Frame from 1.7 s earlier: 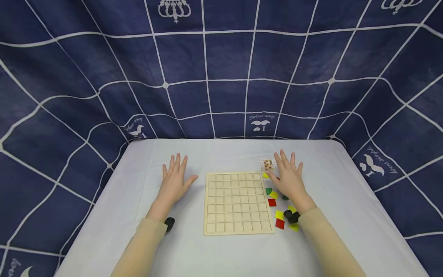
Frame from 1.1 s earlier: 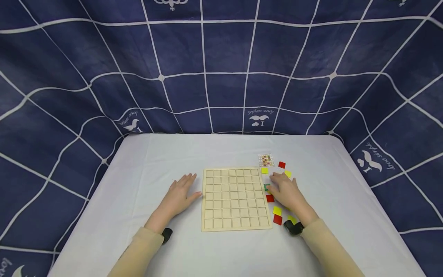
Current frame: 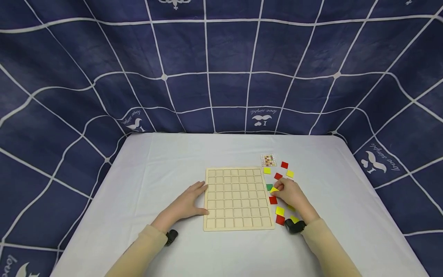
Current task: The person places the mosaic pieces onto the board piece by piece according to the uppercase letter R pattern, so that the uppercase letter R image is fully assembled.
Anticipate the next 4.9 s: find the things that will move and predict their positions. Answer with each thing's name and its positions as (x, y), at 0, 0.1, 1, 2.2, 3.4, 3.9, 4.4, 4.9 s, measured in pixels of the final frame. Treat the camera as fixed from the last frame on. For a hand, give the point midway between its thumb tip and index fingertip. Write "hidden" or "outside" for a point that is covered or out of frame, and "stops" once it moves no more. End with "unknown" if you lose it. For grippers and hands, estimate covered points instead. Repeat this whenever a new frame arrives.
yellow square tile: (274, 189) (272, 187) (227, 176) (227, 180) stops
red square tile: (278, 176) (278, 176) (278, 176) (278, 176) (278, 177) (253, 175) (235, 179) (235, 179)
right hand: (272, 193) (270, 191) (225, 176) (231, 177) (275, 180) (252, 174) (233, 179) (234, 177)

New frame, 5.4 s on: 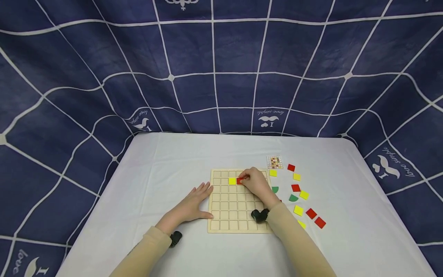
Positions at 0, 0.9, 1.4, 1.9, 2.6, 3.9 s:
yellow square tile: (273, 173) (273, 173) (273, 176) (274, 178) (258, 177) (248, 181)
right hand: (238, 181) (271, 173) (272, 179) (273, 181) (256, 177) (246, 182)

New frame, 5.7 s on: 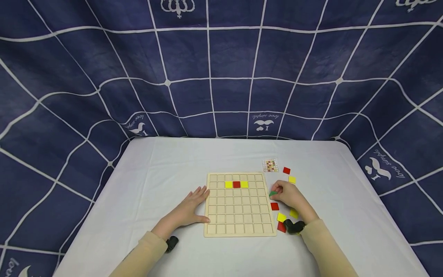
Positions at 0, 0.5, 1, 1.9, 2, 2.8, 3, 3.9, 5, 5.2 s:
green quarter-circle tile: (273, 193) (275, 184) (260, 181) (250, 184) stops
red square tile: (287, 171) (287, 171) (287, 171) (287, 171) (287, 171) hidden hidden (287, 171) (261, 187) (255, 189)
right hand: (271, 197) (271, 188) (259, 184) (250, 186) (250, 186) (273, 174) (283, 170) (285, 173) (258, 187) (253, 190)

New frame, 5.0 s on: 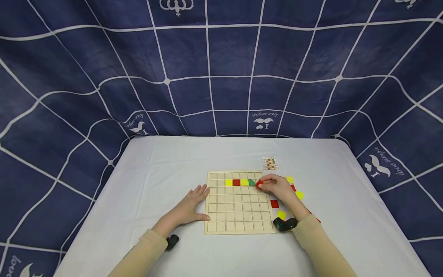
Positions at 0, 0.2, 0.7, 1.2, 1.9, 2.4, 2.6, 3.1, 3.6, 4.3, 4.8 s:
green quarter-circle tile: (289, 199) (289, 199) (289, 199) (289, 199) (289, 199) (289, 199) (289, 199) (289, 197) (287, 198) (265, 200) (255, 197)
right hand: (258, 185) (253, 188) (251, 189) (251, 190) (255, 186) (278, 191) (284, 196) (285, 201) (286, 200) (263, 197) (253, 199)

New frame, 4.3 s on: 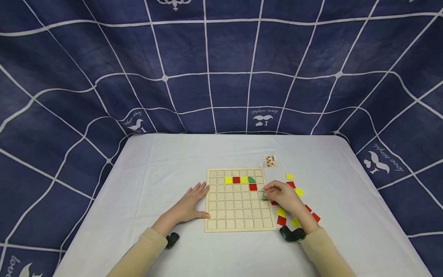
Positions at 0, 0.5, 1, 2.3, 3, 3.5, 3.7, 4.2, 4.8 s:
green quarter-circle tile: (265, 198) (255, 195) stops
yellow square tile: (299, 193) (299, 193) (299, 193) (299, 193) (299, 193) (299, 191) (299, 191) (299, 192) (268, 189)
right hand: (263, 195) (253, 197) (251, 196) (252, 195) (297, 188) (301, 192) (299, 193) (299, 196) (267, 189)

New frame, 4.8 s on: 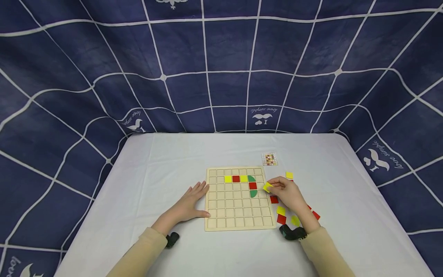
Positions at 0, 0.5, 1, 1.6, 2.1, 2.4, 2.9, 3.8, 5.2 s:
yellow square tile: (267, 188) (248, 192) (246, 195) (246, 194) (246, 194) (246, 194) (246, 194) (246, 194) hidden
red square tile: (291, 183) (291, 183) (291, 183) (291, 183) (291, 183) (291, 183) (291, 182) (281, 184) (237, 194)
right hand: (267, 188) (246, 193) (243, 195) (243, 194) (272, 178) (288, 179) (291, 185) (282, 184) (236, 195)

